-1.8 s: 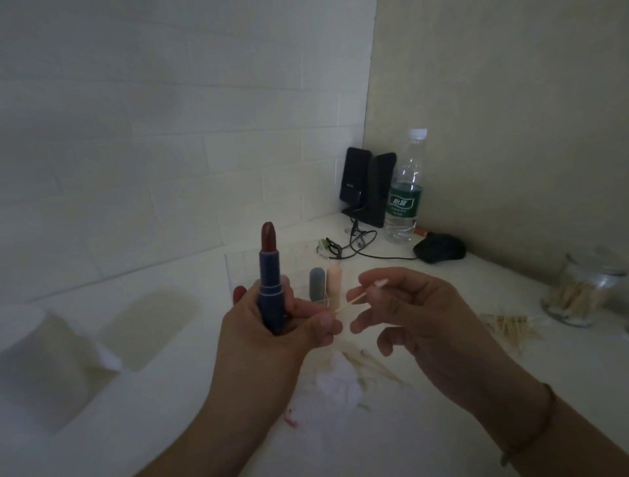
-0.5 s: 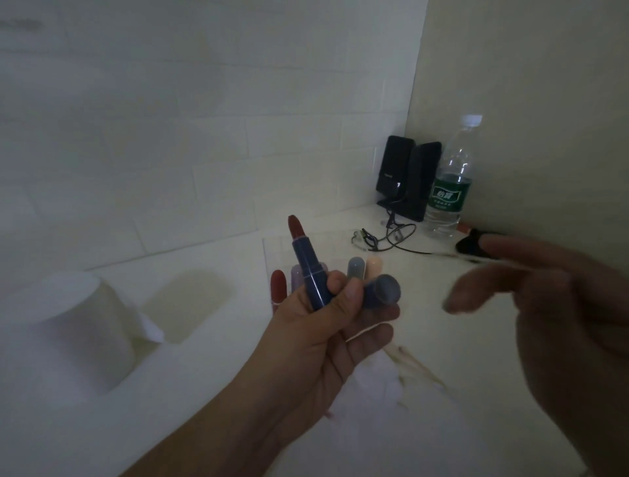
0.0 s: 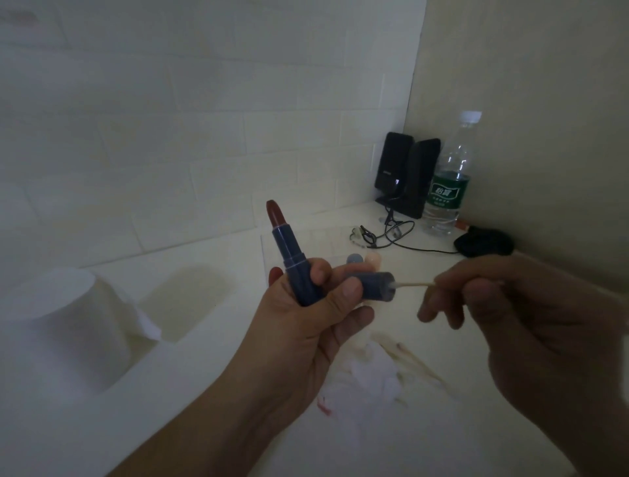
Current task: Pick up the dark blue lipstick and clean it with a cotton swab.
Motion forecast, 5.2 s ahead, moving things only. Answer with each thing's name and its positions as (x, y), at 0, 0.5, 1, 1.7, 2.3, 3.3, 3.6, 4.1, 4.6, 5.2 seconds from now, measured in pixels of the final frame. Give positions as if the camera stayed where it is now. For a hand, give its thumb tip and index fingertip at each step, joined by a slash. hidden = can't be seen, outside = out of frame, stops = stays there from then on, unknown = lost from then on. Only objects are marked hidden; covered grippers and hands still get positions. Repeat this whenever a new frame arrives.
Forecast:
dark blue lipstick with red tip: (290, 253) (277, 243) (283, 247) (280, 246) (288, 250) (287, 248) (282, 249) (290, 252) (293, 254) (298, 253)
dark blue lipstick cap: (374, 286) (359, 278) (362, 285) (356, 283) (360, 291) (359, 293) (354, 292) (359, 300) (361, 302) (366, 304)
wooden cotton swab: (425, 284) (408, 285) (408, 308) (410, 295) (395, 299) (391, 300) (396, 321) (392, 311) (407, 310) (415, 317)
left hand: (356, 289)/(328, 283) (346, 289)/(316, 275) (348, 293)/(319, 277) (343, 288)/(314, 276) (348, 296)/(322, 286) (346, 297)/(319, 290) (342, 294)/(316, 287) (345, 289)/(325, 289) (349, 293)/(325, 292) (354, 300)/(327, 292)
right hand: (482, 262)/(444, 269) (425, 298)/(410, 283) (417, 316)/(395, 319) (428, 302)/(404, 299) (415, 313)/(397, 309) (413, 383)/(404, 331) (398, 347)/(387, 346) (398, 320)/(408, 344) (398, 318)/(393, 320) (396, 321)/(399, 335)

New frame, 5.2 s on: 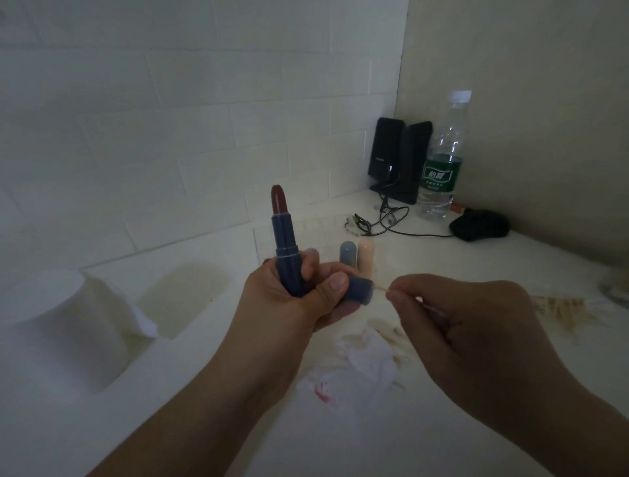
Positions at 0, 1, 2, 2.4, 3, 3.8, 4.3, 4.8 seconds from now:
dark blue lipstick with red tip: (286, 242) (287, 237) (286, 242) (253, 235) (271, 238) (299, 245) (283, 241) (288, 243)
dark blue lipstick cap: (357, 289) (362, 287) (359, 290) (330, 265) (350, 279) (368, 300) (357, 289) (362, 292)
wooden cotton swab: (407, 300) (404, 291) (394, 296) (409, 274) (392, 290) (386, 299) (382, 305) (383, 298)
left hand: (345, 285)/(318, 280) (348, 280)/(319, 278) (346, 282)/(316, 279) (314, 258)/(293, 262) (335, 273)/(311, 272) (355, 287)/(336, 283) (343, 285)/(317, 279) (348, 285)/(329, 275)
right hand: (388, 304)/(391, 318) (384, 291)/(380, 306) (385, 297)/(387, 311) (400, 277)/(397, 291) (384, 301)/(395, 293) (372, 301)/(379, 319) (382, 301)/(386, 294) (388, 299)/(389, 314)

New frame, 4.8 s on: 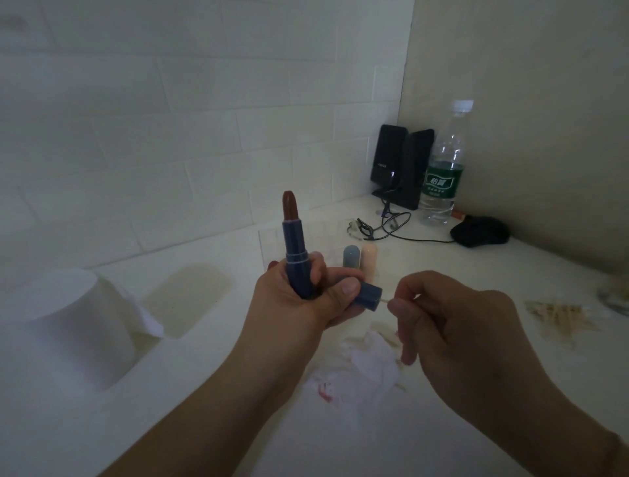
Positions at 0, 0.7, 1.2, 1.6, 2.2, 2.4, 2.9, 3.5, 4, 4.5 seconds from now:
dark blue lipstick with red tip: (295, 246) (274, 236) (273, 233) (280, 235) (274, 234) stops
dark blue lipstick cap: (367, 295) (345, 279) (345, 278) (348, 281) (346, 280) (346, 280) (344, 279) stops
wooden cotton swab: (386, 301) (382, 304) (386, 303) (389, 291) (393, 295) (394, 289) (385, 307) (416, 277) (392, 289) (382, 304)
left hand: (353, 288)/(334, 278) (327, 272)/(307, 274) (326, 271)/(306, 273) (332, 272)/(312, 273) (327, 275)/(305, 274) (330, 275)/(307, 275) (328, 273)/(304, 272) (335, 284)/(310, 258) stops
right hand: (392, 302)/(392, 317) (380, 327)/(378, 327) (388, 317)/(379, 323) (393, 302)/(383, 308) (390, 300)/(387, 312) (398, 301)/(389, 308) (389, 319)/(381, 325) (440, 266)/(423, 271) (412, 290)/(404, 282) (404, 300)/(392, 298)

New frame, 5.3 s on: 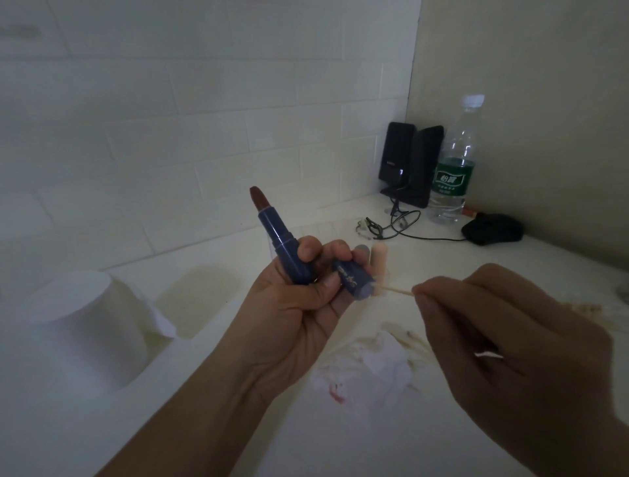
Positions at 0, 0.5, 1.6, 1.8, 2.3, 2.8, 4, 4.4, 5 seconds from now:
dark blue lipstick with red tip: (281, 236) (279, 237) (283, 232) (286, 233) (286, 230) (280, 232) (299, 243) (298, 242) (303, 243)
dark blue lipstick cap: (354, 278) (354, 280) (353, 285) (357, 287) (359, 285) (352, 281) (366, 298) stops
wooden cotton swab: (405, 292) (404, 295) (384, 300) (403, 324) (374, 361) (410, 312) (398, 324) (406, 321) (401, 332)
left hand: (346, 288)/(323, 260) (347, 291)/(319, 261) (345, 293)/(325, 257) (349, 295)/(329, 259) (353, 295)/(331, 263) (343, 289)/(322, 258) (356, 298)/(338, 272) (356, 299)/(338, 273) (358, 299)/(340, 279)
right hand: (423, 297)/(418, 297) (422, 302)/(415, 303) (392, 322)/(378, 307) (392, 331)/(386, 334) (370, 363)/(381, 389) (386, 318)/(384, 320) (380, 320)/(371, 327) (389, 336)/(381, 327) (384, 338)/(385, 351)

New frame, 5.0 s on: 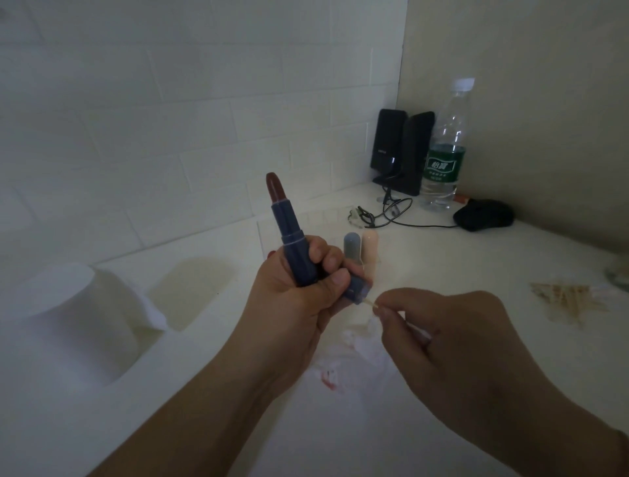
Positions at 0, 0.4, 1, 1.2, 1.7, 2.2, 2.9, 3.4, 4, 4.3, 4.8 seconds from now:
dark blue lipstick with red tip: (291, 230) (285, 225) (302, 231) (304, 232) (307, 237) (302, 241) (286, 235) (261, 226) (275, 227) (283, 232) (283, 240)
dark blue lipstick cap: (356, 288) (352, 282) (360, 294) (361, 297) (363, 300) (369, 294) (356, 291) (343, 268) (349, 283) (351, 292) (346, 303)
wooden cotton swab: (391, 317) (409, 306) (392, 320) (392, 322) (394, 322) (385, 300) (365, 308) (399, 285) (374, 291) (371, 297) (362, 312)
left hand: (348, 285)/(329, 265) (341, 281)/(323, 257) (351, 294)/(339, 269) (353, 293)/(339, 270) (357, 297)/(341, 275) (363, 283)/(337, 274) (347, 278)/(323, 270) (331, 260)/(305, 249) (343, 282)/(321, 255) (351, 288)/(327, 257) (358, 297)/(323, 260)
right hand: (374, 323)/(376, 336) (395, 305)/(396, 321) (375, 330)/(384, 343) (374, 328)/(390, 347) (377, 317)/(394, 348) (383, 345)/(402, 333) (363, 331)/(382, 348) (385, 276)/(388, 294) (383, 307)/(377, 296) (380, 310)/(377, 306) (372, 318)/(378, 334)

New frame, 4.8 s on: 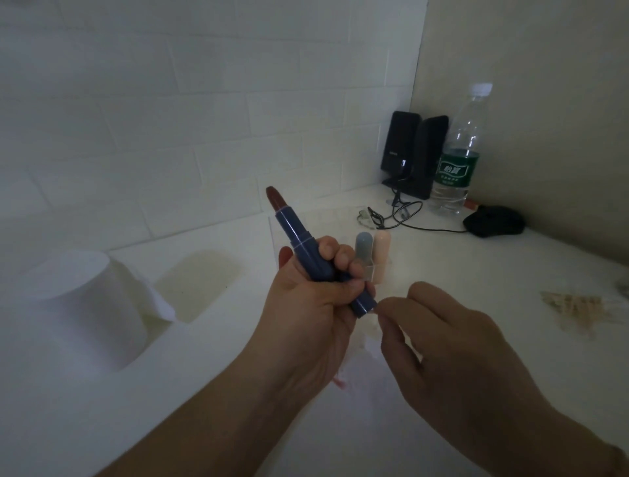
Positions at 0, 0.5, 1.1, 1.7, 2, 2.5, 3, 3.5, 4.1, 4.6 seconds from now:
dark blue lipstick with red tip: (300, 235) (300, 237) (296, 243) (299, 246) (295, 243) (296, 244) (306, 252) (296, 250) (288, 234) (295, 233)
dark blue lipstick cap: (361, 301) (363, 304) (361, 305) (363, 300) (361, 297) (359, 301) (371, 296) (355, 269) (363, 278) (370, 286)
wooden cotton swab: (374, 312) (378, 313) (371, 317) (377, 296) (379, 298) (374, 310) (386, 284) (417, 283) (392, 288) (391, 298)
left hand: (373, 296)/(340, 257) (365, 297)/(340, 259) (361, 294)/(334, 262) (361, 282)/(339, 258) (357, 284)/(333, 259) (361, 290)/(335, 260) (366, 275)/(344, 233) (337, 240)/(335, 227) (356, 255)/(331, 255) (361, 268)/(336, 260)
right hand: (385, 318)/(390, 334) (391, 326)/(395, 337) (377, 324)/(378, 337) (378, 305)/(367, 297) (389, 307)/(379, 307) (384, 315)/(385, 334) (395, 303)/(399, 302) (414, 273)/(401, 288) (408, 288)/(406, 280) (410, 293)/(398, 291)

